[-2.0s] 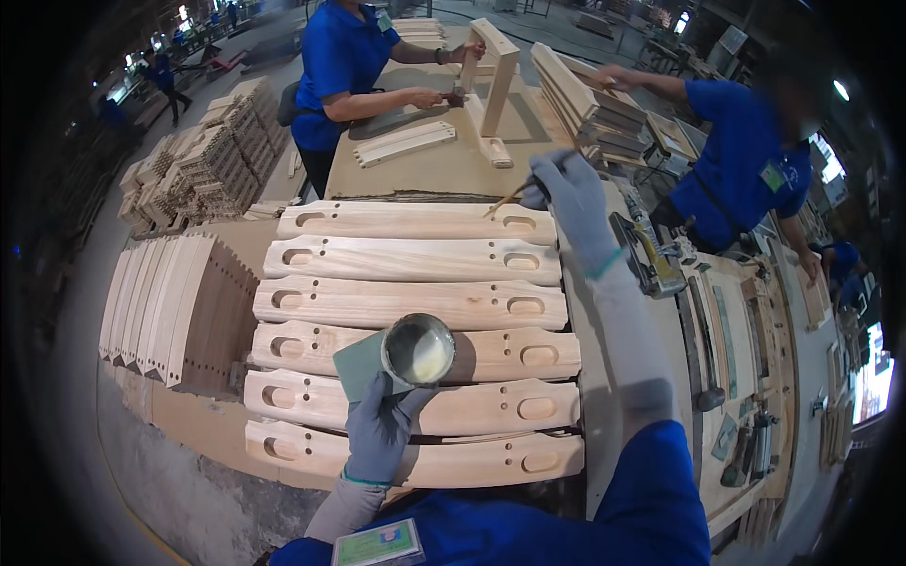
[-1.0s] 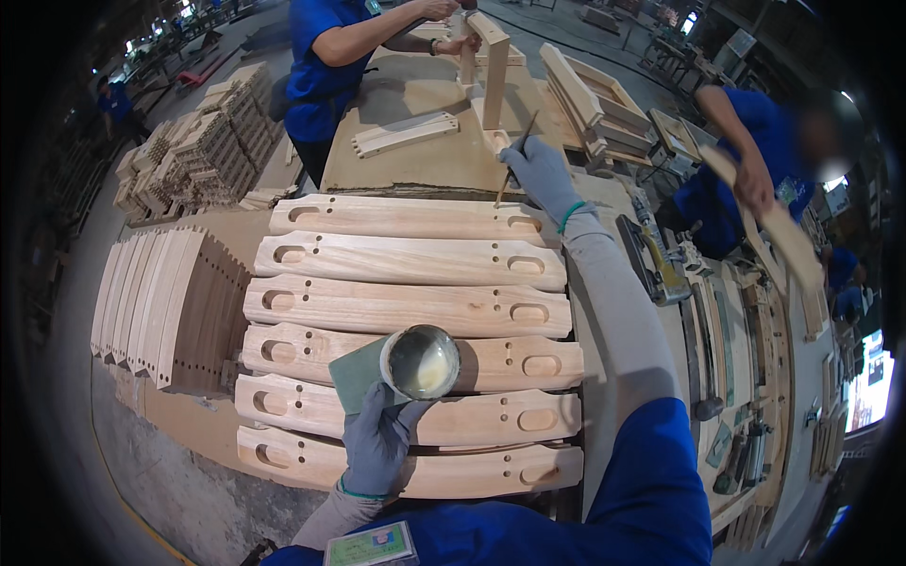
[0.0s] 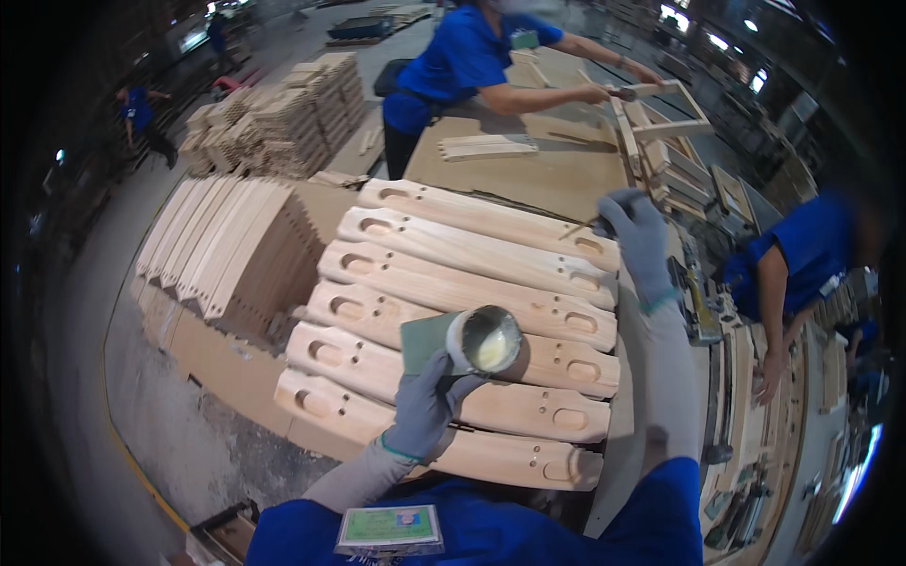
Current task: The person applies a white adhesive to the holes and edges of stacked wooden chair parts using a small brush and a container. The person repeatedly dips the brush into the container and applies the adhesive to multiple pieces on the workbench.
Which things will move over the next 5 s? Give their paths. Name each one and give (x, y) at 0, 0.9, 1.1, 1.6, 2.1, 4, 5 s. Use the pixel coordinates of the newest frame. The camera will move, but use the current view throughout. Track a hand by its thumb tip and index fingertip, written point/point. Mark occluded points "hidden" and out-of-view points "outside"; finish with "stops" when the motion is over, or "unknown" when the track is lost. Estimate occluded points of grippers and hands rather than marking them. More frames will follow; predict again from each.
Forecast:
round glue container with green base: (478, 341) (311, 450) (238, 463) (154, 482) (129, 436) (172, 208) (182, 188)
thin wooden glue brush: (600, 216) (431, 528) (319, 513) (176, 441) (187, 254) (266, 262) (286, 215)
layer of pointed wooden slats with drilled holes: (210, 238) (210, 238) (210, 238) (210, 238) (210, 238) (229, 255) (250, 236)
left hand: (454, 371)/(460, 353) (282, 466)/(289, 445) (222, 483)/(223, 465) (159, 508)/(149, 493) (127, 457)/(124, 444) (160, 218)/(165, 204) (167, 188)/(177, 181)
right hand: (604, 205)/(604, 208) (444, 540)/(438, 543) (336, 536)/(324, 532) (174, 439)/(169, 423) (173, 256)/(196, 260) (255, 243)/(289, 232) (278, 199)/(300, 185)

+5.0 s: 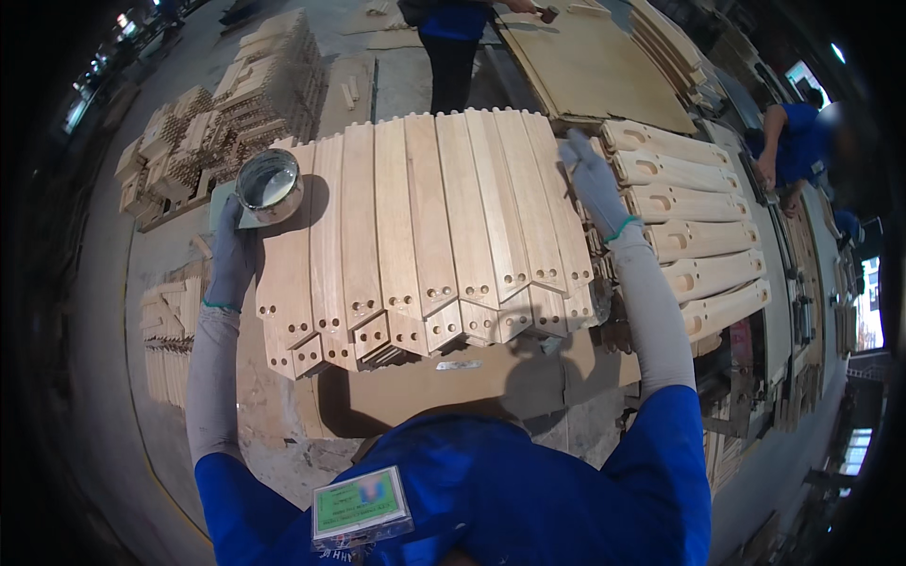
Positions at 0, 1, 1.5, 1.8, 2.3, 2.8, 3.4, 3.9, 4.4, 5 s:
round glue container with green base: (266, 188) (190, 415) (304, 424) (293, 456) (238, 423) (199, 403) (209, 396) (211, 401) (218, 396) (222, 389)
thin wooden glue brush: (578, 167) (526, 236) (399, 518) (448, 550) (383, 489) (307, 479) (256, 337) (265, 333) (269, 333) (259, 331)
layer of pointed wooden slats with drilled holes: (422, 215) (397, 203) (412, 182) stops
left hand: (232, 200)/(248, 181) (208, 459)/(202, 431) (271, 458)/(261, 432) (268, 482)/(249, 459) (235, 462)/(219, 442) (205, 434)/(200, 418) (206, 428)/(206, 409) (211, 431)/(209, 415) (215, 430)/(212, 410) (217, 425)/(213, 407)
right hand: (568, 150)/(574, 130) (500, 252)/(507, 249) (383, 518)/(377, 505) (395, 531)/(388, 530) (398, 495)/(403, 493) (304, 478)/(306, 475) (239, 349)/(265, 348) (248, 339)/(275, 341) (252, 343)/(281, 347) (244, 344)/(269, 344)

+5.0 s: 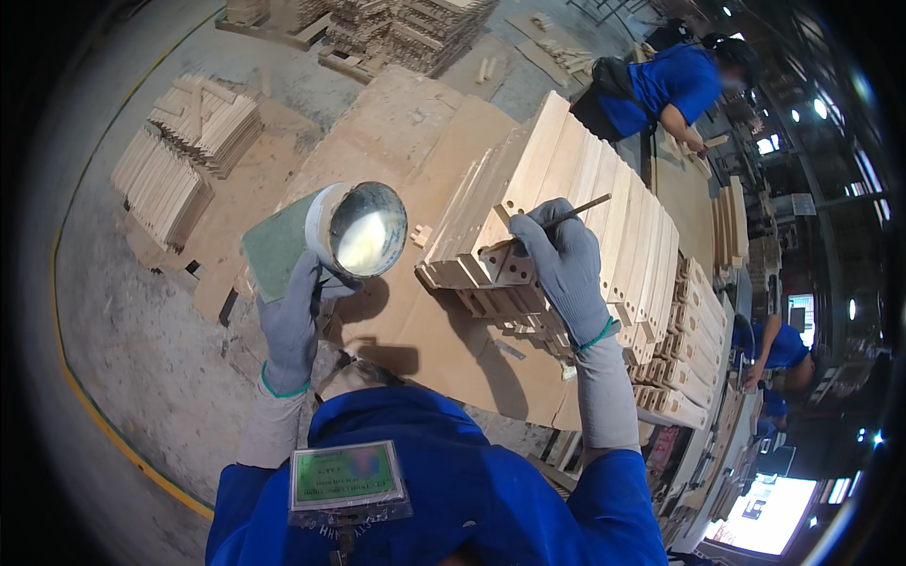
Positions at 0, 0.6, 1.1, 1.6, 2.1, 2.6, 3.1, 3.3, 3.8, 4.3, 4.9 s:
round glue container with green base: (353, 229) (436, 261) (465, 267) (383, 229) (386, 232) (382, 233) (378, 230) (398, 232) (505, 271) (503, 269) (408, 232)
thin wooden glue brush: (546, 225) (586, 332) (545, 361) (589, 258) (588, 257) (593, 249) (574, 248) (612, 262) (563, 414) (583, 410) (600, 275)
left hand: (301, 264)/(308, 239) (371, 284)/(381, 260) (417, 298)/(422, 272) (328, 266)/(342, 235) (333, 266)/(347, 239) (333, 271)/(343, 243) (324, 270)/(337, 241) (337, 270)/(354, 243) (446, 305)/(455, 268) (447, 299)/(460, 277) (358, 268)/(361, 238)
right hand: (517, 221)/(522, 238) (584, 331)/(588, 323) (572, 375)/(570, 373) (571, 249)/(567, 265) (564, 253)/(568, 272) (567, 244)/(569, 264) (552, 247)/(557, 260) (591, 257)/(585, 268) (546, 417)/(552, 409) (583, 399)/(578, 394) (584, 266)/(581, 280)

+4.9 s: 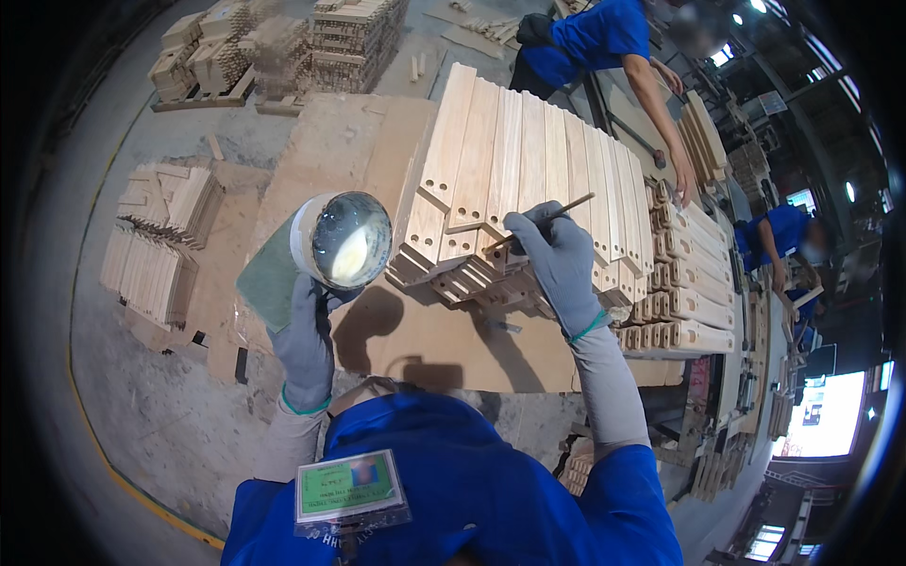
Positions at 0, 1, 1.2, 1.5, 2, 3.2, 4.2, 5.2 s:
round glue container with green base: (337, 242) (334, 245) (331, 248) (352, 245) (428, 246) (372, 243) (361, 243) (470, 247)
thin wooden glue brush: (539, 222) (532, 212) (532, 214) (546, 218) (528, 366) (571, 220) (576, 213) (619, 303)
left hand: (301, 289)/(298, 262) (291, 295)/(295, 265) (290, 296)/(295, 266) (314, 290)/(315, 264) (375, 296)/(379, 263) (333, 289)/(333, 261) (318, 288)/(329, 260) (417, 289)/(423, 258)
right hand: (516, 218)/(524, 234) (509, 215)/(519, 226) (507, 217)/(515, 226) (524, 218)/(528, 228) (521, 382)/(516, 366) (553, 218)/(556, 225) (560, 211)/(562, 220) (612, 312)/(615, 293)

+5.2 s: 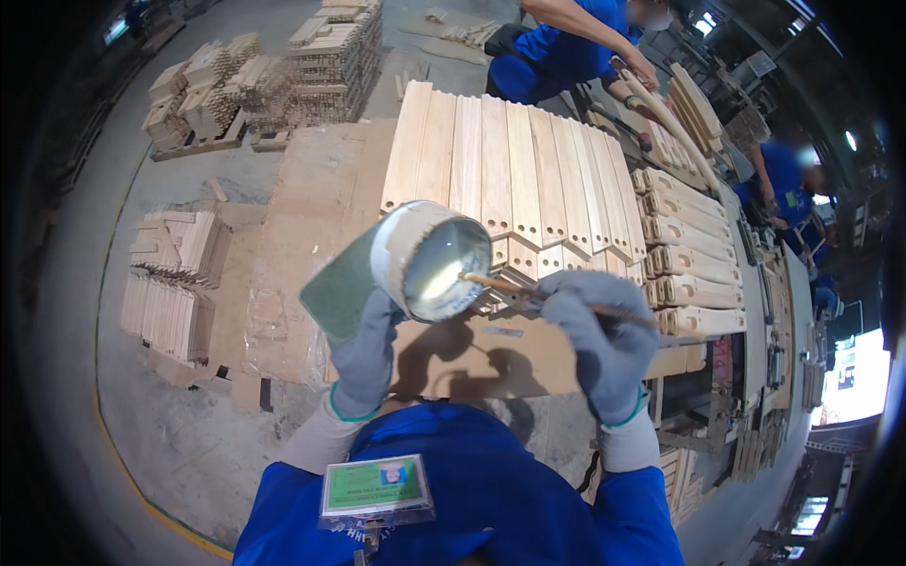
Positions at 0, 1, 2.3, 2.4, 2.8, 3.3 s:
round glue container with green base: (426, 262) (378, 239) (352, 249) (351, 250) (363, 245) (495, 262)
thin wooden glue brush: (566, 301) (592, 236) (559, 223) (554, 226) (565, 223) (632, 309)
left hand: (380, 309)/(381, 279) (360, 301)/(356, 271) (344, 309)/(329, 279) (349, 306)/(328, 281) (347, 300)/(339, 272) (440, 299)/(453, 274)
right hand: (561, 312)/(560, 292) (588, 225)/(583, 231) (540, 227)/(545, 237) (536, 229)/(541, 237) (549, 223)/(552, 230) (615, 315)/(615, 297)

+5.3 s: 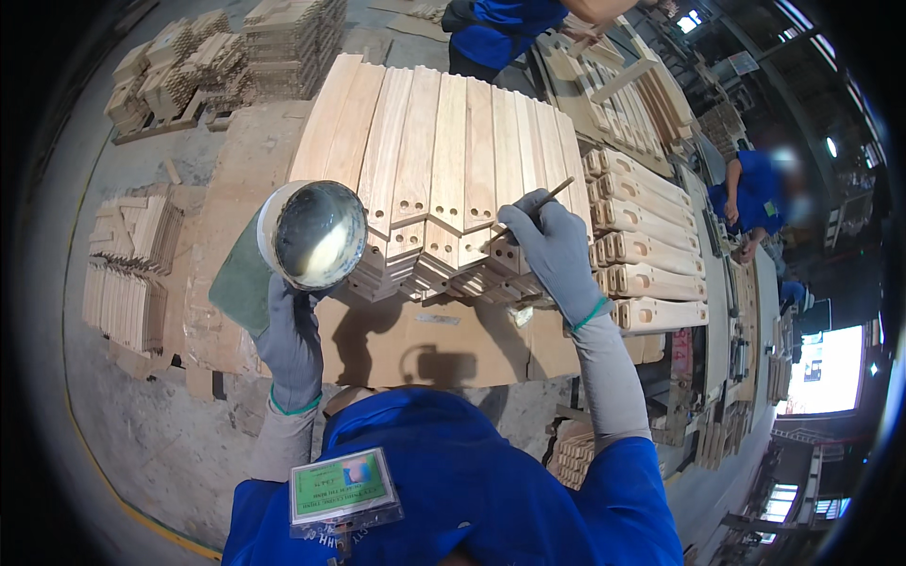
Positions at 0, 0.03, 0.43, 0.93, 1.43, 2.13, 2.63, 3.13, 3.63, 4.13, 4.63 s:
round glue container with green base: (309, 236) (308, 235) (304, 233) (325, 230) (421, 227) (384, 230) (338, 228) (338, 227) (335, 231) (331, 235) (380, 233)
thin wooden glue brush: (528, 212) (531, 211) (515, 206) (551, 210) (513, 358) (586, 274) (554, 225) (559, 220) (572, 222) (554, 218) (599, 264)
left hand: (271, 289)/(279, 255) (271, 289)/(278, 255) (269, 289)/(269, 255) (293, 283)/(297, 254) (373, 276)/(374, 244) (360, 284)/(356, 251) (323, 292)/(314, 260) (304, 276)/(311, 248) (298, 283)/(309, 250) (295, 293)/(302, 259) (341, 293)/(347, 261)
right hand: (509, 211)/(518, 219) (510, 210)/(519, 218) (493, 208)/(504, 221) (534, 205)/(534, 216) (513, 387)/(502, 375) (601, 271)/(597, 272) (541, 218)/(542, 225) (548, 214)/(549, 223) (561, 212)/(562, 222) (539, 212)/(541, 220) (629, 255)/(620, 258)

